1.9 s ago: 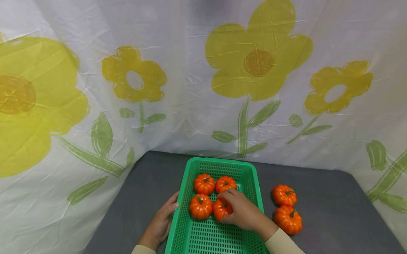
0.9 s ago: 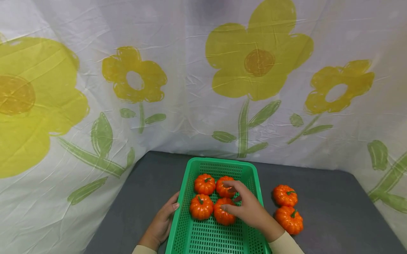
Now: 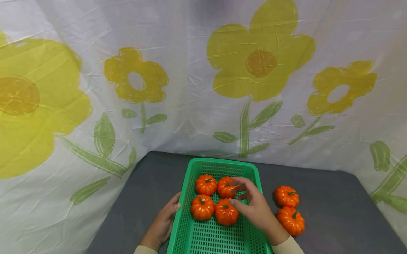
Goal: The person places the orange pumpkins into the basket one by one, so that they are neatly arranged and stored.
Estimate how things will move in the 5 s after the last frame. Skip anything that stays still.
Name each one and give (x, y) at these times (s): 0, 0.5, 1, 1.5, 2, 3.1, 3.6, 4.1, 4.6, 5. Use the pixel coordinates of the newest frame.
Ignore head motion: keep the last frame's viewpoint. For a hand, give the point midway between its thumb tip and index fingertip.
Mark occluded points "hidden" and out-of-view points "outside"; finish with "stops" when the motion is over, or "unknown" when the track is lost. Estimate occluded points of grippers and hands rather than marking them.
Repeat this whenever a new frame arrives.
right hand: (226, 188) (234, 186) (251, 188) (267, 188) (278, 192) (282, 208) (279, 213) (281, 214) (283, 213) (284, 211)

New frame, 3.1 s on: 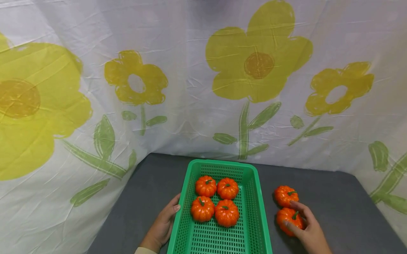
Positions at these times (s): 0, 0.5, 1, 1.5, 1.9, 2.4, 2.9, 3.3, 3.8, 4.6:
small orange pumpkin: (290, 222) (290, 221) (291, 221) (293, 220) (294, 219) (293, 219) (290, 216) (285, 214) (280, 212) (266, 208)
right hand: (282, 209) (279, 214) (281, 214) (283, 213) (284, 212) (284, 211) (282, 208) (278, 205) (275, 204) (262, 201)

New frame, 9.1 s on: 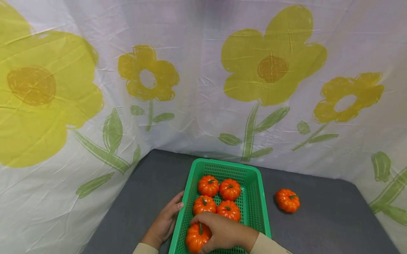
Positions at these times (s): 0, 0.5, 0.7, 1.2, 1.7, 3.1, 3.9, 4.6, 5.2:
right hand: (191, 237) (191, 240) (190, 237) (190, 231) (191, 219) (209, 194) (235, 182) (253, 179) (263, 181)

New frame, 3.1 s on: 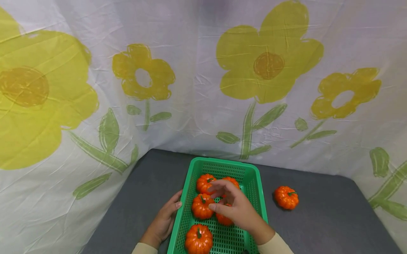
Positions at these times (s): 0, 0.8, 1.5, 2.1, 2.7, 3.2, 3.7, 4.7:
right hand: (207, 192) (233, 180) (251, 177) (261, 179) (274, 179) (283, 178) (286, 180) (280, 192)

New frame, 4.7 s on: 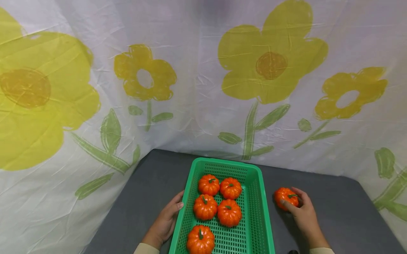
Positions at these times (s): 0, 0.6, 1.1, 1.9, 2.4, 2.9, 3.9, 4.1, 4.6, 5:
small orange pumpkin: (286, 199) (285, 200) (282, 198) (276, 186) (267, 181) (252, 186) (230, 216) (227, 221) (224, 232) (225, 237)
right hand: (283, 193) (280, 193) (277, 191) (272, 179) (262, 177) (248, 183) (226, 212) (223, 218) (219, 229) (219, 236)

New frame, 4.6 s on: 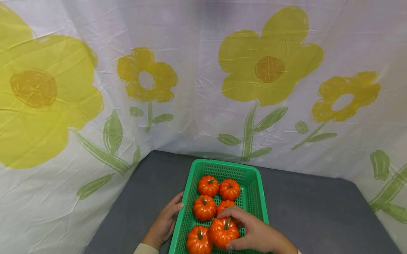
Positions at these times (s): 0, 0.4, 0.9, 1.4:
small orange pumpkin: (223, 232) (224, 236) (227, 241) (228, 244)
right hand: (219, 229) (218, 236) (215, 241) unknown

